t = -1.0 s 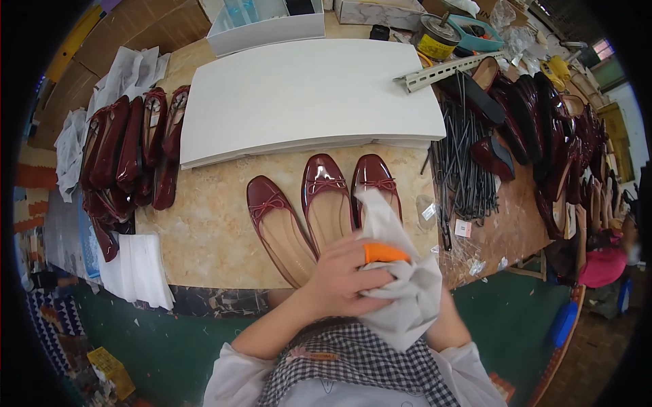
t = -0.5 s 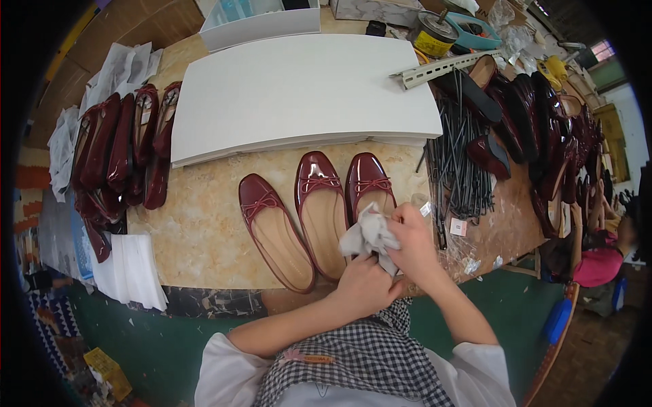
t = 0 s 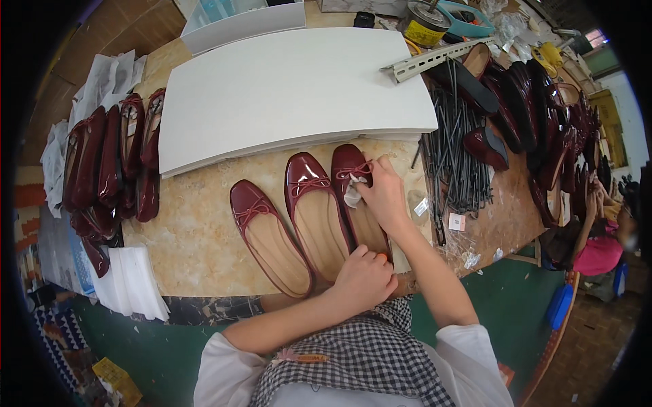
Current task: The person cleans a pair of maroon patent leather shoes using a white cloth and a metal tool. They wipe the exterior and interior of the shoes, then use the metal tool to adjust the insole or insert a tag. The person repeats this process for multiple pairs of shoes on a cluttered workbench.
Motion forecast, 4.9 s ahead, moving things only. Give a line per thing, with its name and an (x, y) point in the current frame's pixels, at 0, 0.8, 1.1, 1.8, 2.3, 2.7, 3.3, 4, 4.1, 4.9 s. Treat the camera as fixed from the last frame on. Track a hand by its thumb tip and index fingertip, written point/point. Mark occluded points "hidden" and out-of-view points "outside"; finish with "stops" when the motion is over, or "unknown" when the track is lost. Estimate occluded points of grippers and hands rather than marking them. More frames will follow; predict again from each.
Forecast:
maroon patent ballet flat: (269, 238) (269, 238) (269, 238) (269, 238) (269, 238) (269, 238) (268, 228) (273, 225) (269, 227) (256, 212)
white tissue paper: (297, 90) (375, 292) (324, 224) (310, 194) stops
white tissue paper: hidden (277, 95) (277, 95) (277, 95) (283, 103) (305, 261) (256, 214) (264, 212) (259, 214) (247, 194)
thin black support stick: hidden hidden hidden hidden hidden hidden hidden (452, 162) (452, 162) (270, 205)
left hand: (395, 278)/(379, 275) (373, 288)/(373, 272) (318, 230)/(318, 202) (357, 282)/(337, 276) (313, 132)/(305, 124) (304, 258)/(293, 239) (320, 282)/(314, 282) (255, 253)/(245, 231) (249, 254)/(240, 233) (245, 245)/(253, 210)
right hand: (357, 181)/(367, 163) (368, 257)/(347, 227) (329, 242)/(322, 195) (312, 184)/(308, 154) (374, 229)/(376, 196) (335, 253)/(324, 206) (263, 227)/(260, 223) (450, 159)/(459, 158) (450, 157)/(459, 157) (288, 240)/(284, 215)

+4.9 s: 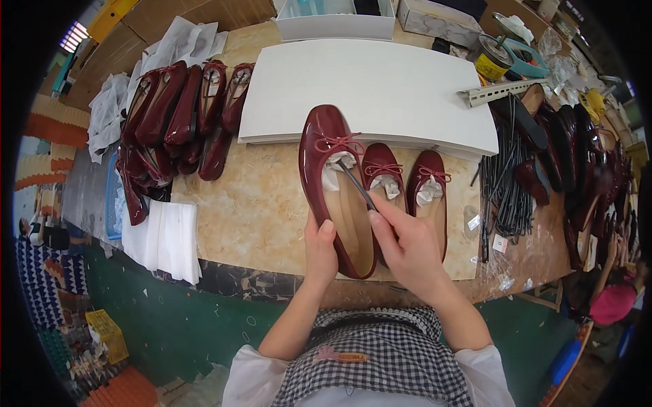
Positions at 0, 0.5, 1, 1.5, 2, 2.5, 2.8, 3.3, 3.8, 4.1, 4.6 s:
maroon patent ballet flat: (336, 191) (328, 195) (290, 216) stops
maroon patent ballet flat: (384, 193) (384, 193) (384, 193) (357, 232) (349, 231) (359, 226) (360, 207) (353, 188) (356, 200) (334, 214) (315, 214)
maroon patent ballet flat: (428, 201) (428, 201) (428, 201) (428, 201) (428, 201) (428, 201) (428, 201) (428, 201) (428, 201) (428, 201) (412, 213)
white tissue paper: (429, 191) (429, 191) (429, 191) (429, 191) (429, 191) (429, 191) (429, 191) (429, 191) (429, 191) (429, 191) (410, 189)
white tissue paper: (385, 185) (385, 185) (385, 185) (355, 211) (345, 211) (359, 198) (361, 186) (355, 166) (360, 174) (342, 191) (324, 191)
white tissue paper: (336, 171) (333, 168) (286, 193) stops
thin black support stick: (357, 185) (343, 195) (286, 223) stops
thin black support stick: hidden hidden hidden hidden hidden hidden (500, 190) (406, 193) (377, 189) (341, 224) (317, 225)
bunch of black sticks: (506, 183) (506, 183) (506, 183) (508, 160) (549, 139) (516, 180) stops
left hand: (324, 217)/(330, 190) (307, 226)/(321, 205) (347, 222)/(335, 192) (331, 251)/(332, 221) (324, 248)/(325, 220) (329, 229)/(364, 226) (323, 215)/(364, 217) (318, 202)/(340, 187) (337, 224)/(342, 192) (319, 227)/(316, 208) (396, 215)/(399, 198)
right hand: (373, 218)/(371, 196) (349, 223)/(352, 198) (499, 185)/(496, 174) (480, 134)/(496, 137) (537, 117)/(535, 110) (509, 196)/(506, 181) (496, 186)/(503, 199) (429, 237)/(428, 206) (381, 218)/(383, 193) (434, 219)/(430, 209) (507, 201)/(506, 214)

